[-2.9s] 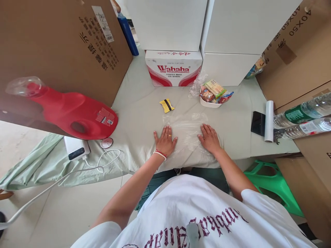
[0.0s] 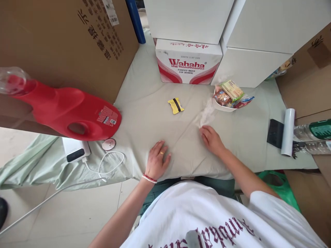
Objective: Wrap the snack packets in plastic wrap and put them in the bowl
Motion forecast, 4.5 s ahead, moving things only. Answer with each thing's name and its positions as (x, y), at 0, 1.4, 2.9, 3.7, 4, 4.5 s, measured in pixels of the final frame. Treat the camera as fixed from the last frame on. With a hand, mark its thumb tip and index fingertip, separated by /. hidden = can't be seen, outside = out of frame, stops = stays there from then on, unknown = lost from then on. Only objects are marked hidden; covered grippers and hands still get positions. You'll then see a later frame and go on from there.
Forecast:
clear plastic wrap sheet: (207, 113) (197, 148) (201, 134) (200, 149) (203, 152) (197, 145)
left hand: (169, 153)/(169, 147) (169, 137)/(172, 142) (186, 121)/(185, 116) (182, 154)/(183, 130) (182, 151)/(185, 128) (184, 151)/(183, 137)
right hand: (203, 131)/(198, 129) (216, 138)/(215, 140) (212, 132)/(207, 134) (212, 167)/(207, 155) (230, 156)/(225, 148) (204, 139)/(201, 132)

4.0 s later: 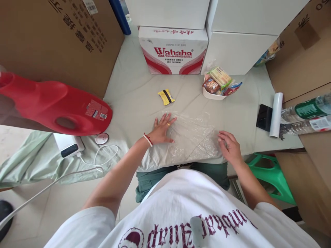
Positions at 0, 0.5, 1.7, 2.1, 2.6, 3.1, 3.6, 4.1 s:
clear plastic wrap sheet: (192, 138) (188, 133) (188, 143) (189, 132) (188, 126) (187, 130) (179, 129) (193, 131)
small yellow snack packet with black stripe: (166, 97) (166, 97) (188, 133) (189, 133) (189, 133) (189, 133) (182, 131) (191, 130)
left hand: (174, 141)/(176, 119) (176, 141)/(175, 128) (175, 142)/(174, 128) (171, 162)/(179, 151) (167, 131)/(167, 133) (171, 126)/(164, 118) (169, 124)/(170, 127) (181, 129)/(183, 128)
right hand: (219, 141)/(215, 134) (195, 128)/(193, 122) (192, 137)/(185, 130) (211, 151)/(208, 146) (210, 126)/(205, 127) (186, 115)/(187, 107) (182, 134)/(180, 133) (185, 141)/(180, 136)

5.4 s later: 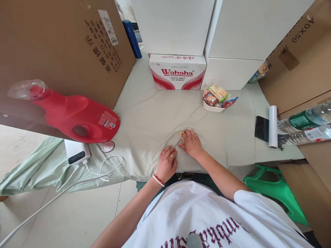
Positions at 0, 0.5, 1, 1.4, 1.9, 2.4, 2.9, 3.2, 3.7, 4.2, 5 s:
clear plastic wrap sheet: (183, 135) (189, 139) (199, 143) (216, 116) stops
clear plastic wrap sheet: hidden hidden hidden hidden (209, 80) (186, 126) (197, 146) (193, 146) (199, 146) (198, 145) (198, 152)
small yellow snack packet with black stripe: (183, 135) (189, 139) (199, 143) (216, 116) stops
left hand: (175, 159)/(180, 152) (180, 144)/(178, 140) (183, 149)/(183, 146) (159, 150)/(160, 146) (159, 153)/(161, 144) (160, 153)/(161, 146) (183, 143)/(187, 145) (189, 148)/(183, 144) (188, 148)/(188, 147) (177, 153)/(178, 156) (187, 147)/(187, 151)
right hand: (180, 142)/(180, 137) (194, 135)/(196, 134) (204, 140)/(203, 137) (220, 117)/(220, 115) (210, 81)/(211, 84) (188, 122)/(189, 123) (203, 145)/(206, 144) (202, 147)/(202, 150) (200, 144)/(199, 142) (213, 143)/(213, 142) (214, 146)/(215, 144)

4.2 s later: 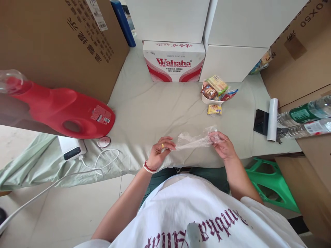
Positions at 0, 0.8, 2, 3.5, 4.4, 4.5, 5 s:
clear plastic wrap sheet: (195, 139) (195, 147) (181, 140) (188, 141) stops
green cracker packet: (218, 85) (218, 85) (218, 85) (213, 80) (232, 102) (234, 104) (234, 104)
red and blue snack packet: (230, 94) (230, 94) (230, 94) (230, 94) (230, 94) (230, 94) (241, 100)
left hand: (173, 148)/(175, 150) (184, 142)/(184, 145) (159, 135)/(158, 142) (173, 138)/(176, 129) stops
right hand: (211, 138)/(210, 136) (211, 140)/(212, 138) (202, 134)/(201, 136) (209, 87)/(216, 84) unknown

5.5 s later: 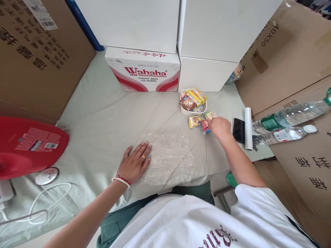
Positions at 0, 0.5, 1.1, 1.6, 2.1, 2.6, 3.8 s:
red and blue snack packet: (205, 126) (197, 128) (194, 129) (202, 129) (200, 131) stops
long yellow-orange snack packet: (195, 96) (195, 96) (195, 96) (195, 96) (195, 96) (189, 93) (188, 97)
right hand: (207, 118)/(210, 122) (200, 109)/(199, 110) (196, 133)/(191, 128) (200, 132)/(201, 127) (199, 124)/(200, 121) (190, 112)/(187, 99) (188, 109)/(192, 102)

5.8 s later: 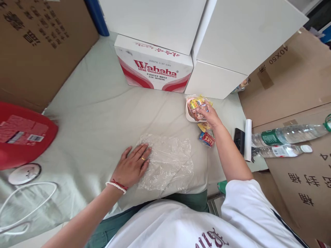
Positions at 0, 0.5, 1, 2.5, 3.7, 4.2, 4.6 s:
red and blue snack packet: (207, 139) (207, 139) (207, 139) (207, 139) (207, 139) (207, 146) (228, 117)

